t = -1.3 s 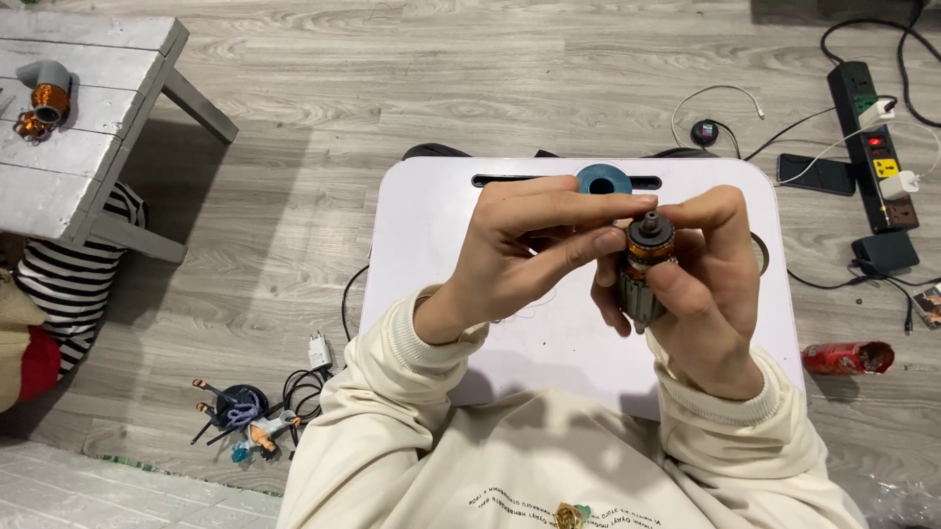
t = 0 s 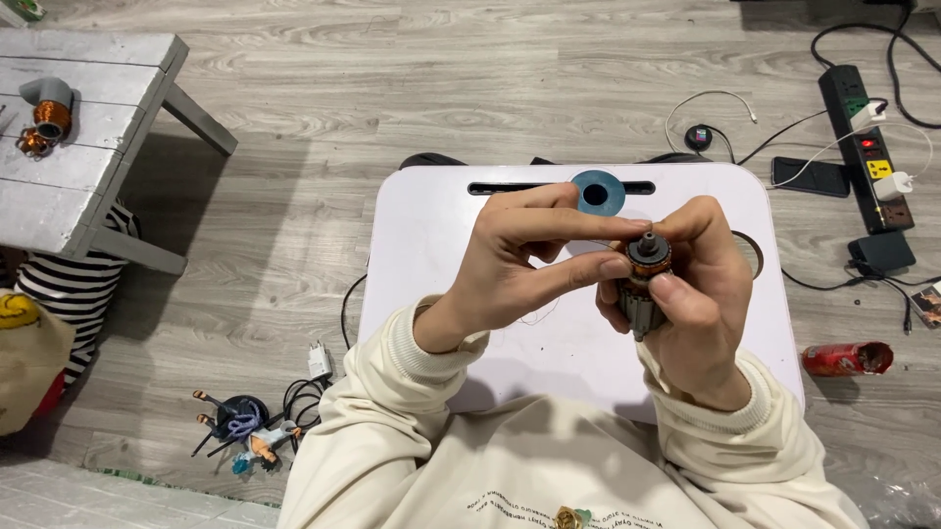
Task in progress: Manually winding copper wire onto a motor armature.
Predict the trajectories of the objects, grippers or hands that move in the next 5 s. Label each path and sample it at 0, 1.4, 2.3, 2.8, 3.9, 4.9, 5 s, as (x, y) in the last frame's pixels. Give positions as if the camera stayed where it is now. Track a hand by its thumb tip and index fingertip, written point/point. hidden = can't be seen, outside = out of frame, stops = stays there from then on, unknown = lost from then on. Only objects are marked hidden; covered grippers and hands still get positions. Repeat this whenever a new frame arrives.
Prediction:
motor armature with copper windings: (644, 279) (650, 277) (643, 278) (627, 255) (635, 249) (641, 246) (633, 249)
left hand: (619, 276)/(627, 228) (621, 275)/(628, 237) (615, 273)/(620, 238) (579, 273)/(564, 254) (605, 251)/(598, 232) (608, 238)/(618, 212) (604, 242)/(628, 207)
right hand: (661, 280)/(660, 241) (664, 271)/(664, 245) (672, 284)/(641, 241) (621, 274)/(614, 216) (653, 252)/(637, 212) (652, 248)/(643, 159) (643, 250)/(627, 140)

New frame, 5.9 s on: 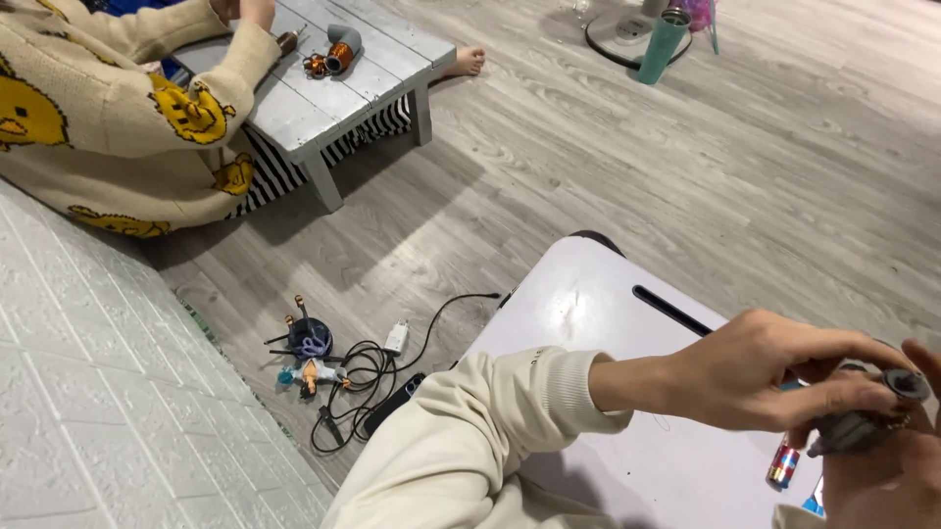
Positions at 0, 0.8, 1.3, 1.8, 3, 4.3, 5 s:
motor armature with copper windings: (873, 413) (881, 435) (881, 442) (883, 442) (893, 444) (905, 446) (903, 455)
left hand: (863, 411)/(898, 376) (883, 414)/(926, 402) (889, 426)/(937, 412) (894, 424)/outside (881, 433)/(926, 419) (882, 432)/(906, 415) (879, 441)/(903, 424)
right hand: (914, 426)/(914, 336) (898, 447)/(881, 376) (921, 453)/(820, 410) outside/(835, 423) (928, 451)/(860, 425) (925, 462)/(876, 417) (934, 469)/(866, 436)

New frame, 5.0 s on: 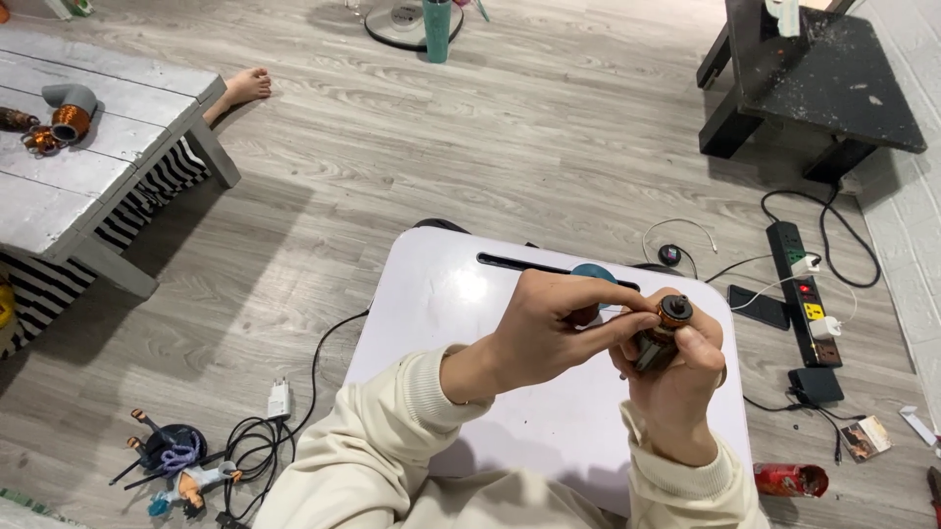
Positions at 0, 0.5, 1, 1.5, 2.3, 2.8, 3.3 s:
motor armature with copper windings: (665, 328) (663, 330) (670, 322) (663, 338) (648, 316) (656, 323) (658, 324)
right hand: (683, 329)/(642, 323) (685, 328)/(643, 305) (710, 272)/(672, 275) (653, 348)/(644, 357) (664, 320)/(627, 298) (668, 329)/(636, 324) (664, 332)/(637, 322)

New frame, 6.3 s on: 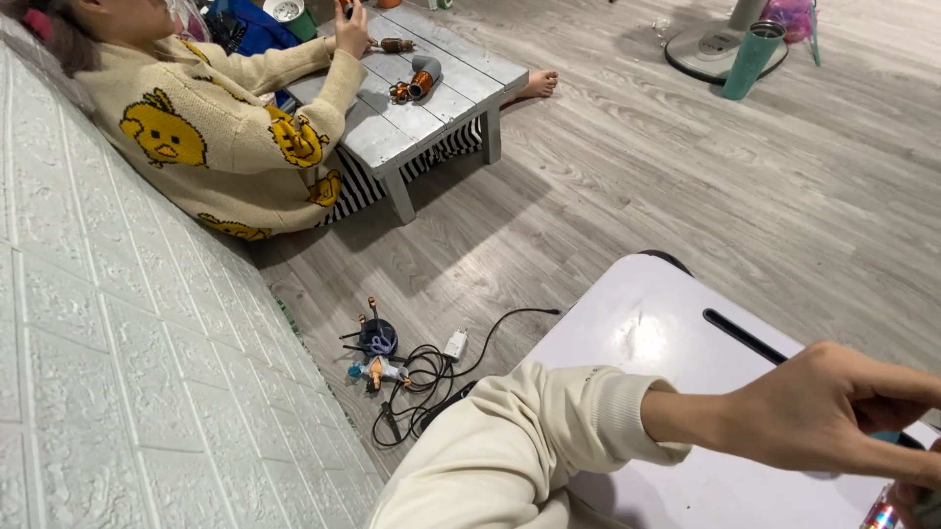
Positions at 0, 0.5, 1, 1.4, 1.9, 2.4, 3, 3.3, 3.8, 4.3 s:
left hand: (931, 486)/outside outside outside outside outside outside outside outside outside outside

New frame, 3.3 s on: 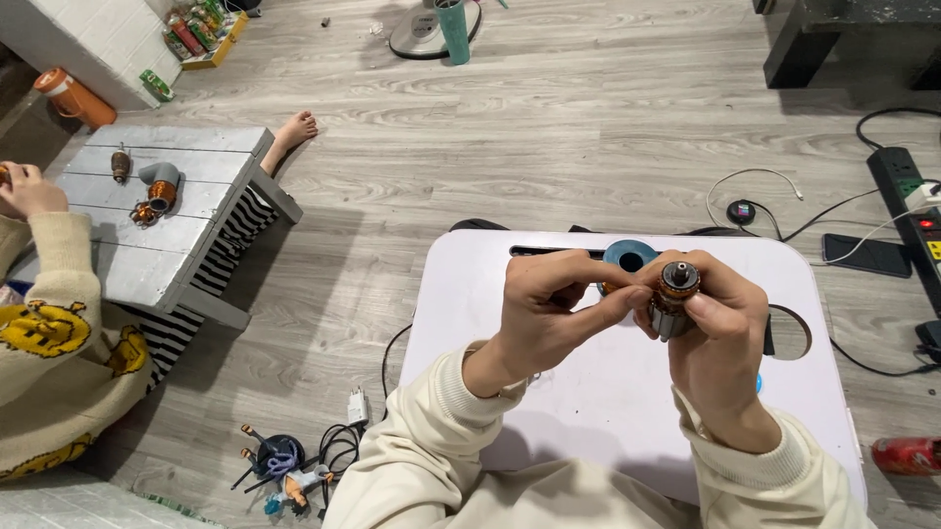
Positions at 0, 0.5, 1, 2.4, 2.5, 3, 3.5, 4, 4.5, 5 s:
motor armature with copper windings: (675, 297) (670, 314) (659, 309) (670, 309) (668, 309) (672, 316) (669, 316) (658, 302) (671, 311) (672, 312)
left hand: (637, 301)/(628, 291) (644, 301)/(641, 291) (635, 297)/(632, 286) (652, 309)/(649, 299) (652, 308)/(649, 298) (655, 325)/(648, 311) (650, 310)/(647, 300) (646, 303)/(640, 292) (652, 308)/(645, 299) (652, 310)/(648, 302)
right hand: (690, 306)/(651, 285) (694, 306)/(632, 314) (677, 308)/(652, 289) (681, 317)/(637, 320) (680, 318)/(638, 323) (681, 321)/(642, 330) (681, 323)/(638, 314) (675, 304)/(636, 287) (684, 315)/(643, 300) (682, 320)/(649, 291)

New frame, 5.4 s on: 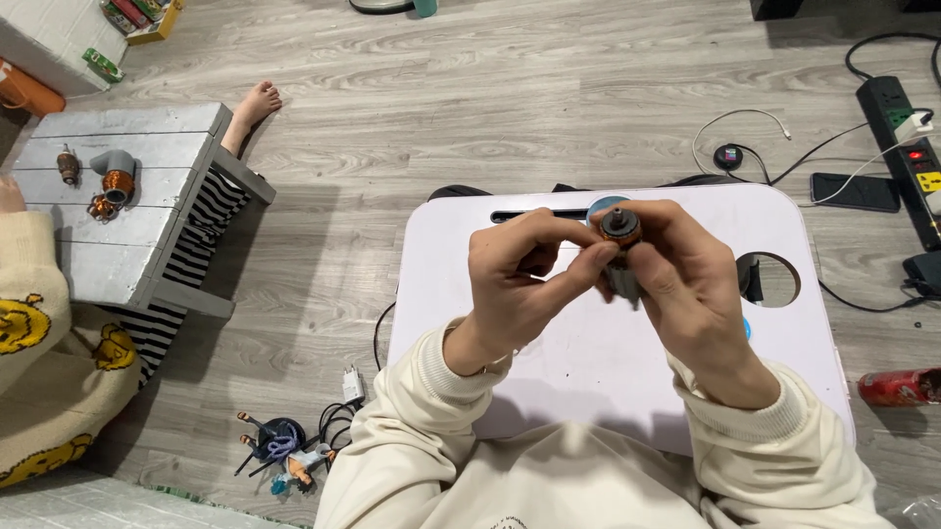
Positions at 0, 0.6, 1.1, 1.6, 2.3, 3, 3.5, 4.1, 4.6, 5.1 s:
motor armature with copper windings: (620, 247) (647, 265) (648, 262) (650, 263) (624, 243) (644, 273) (632, 259) (643, 271) (653, 270) (632, 259)
left hand: (613, 251)/(605, 244) (622, 264)/(617, 256) (631, 271)/(626, 263) (628, 269)/(624, 261) (605, 261)/(594, 249) (618, 262)/(612, 258) (609, 260)/(603, 253) (619, 266)/(614, 261) (630, 275)/(621, 268) (611, 265)/(604, 261)
right hand: (643, 247)/(606, 225) (664, 270)/(623, 250) (655, 275)/(626, 254) (658, 269)/(630, 241) (616, 261)/(607, 221) (654, 270)/(623, 241) (624, 264)/(607, 229) (667, 269)/(620, 271) (679, 276)/(631, 268) (623, 280)/(626, 245)

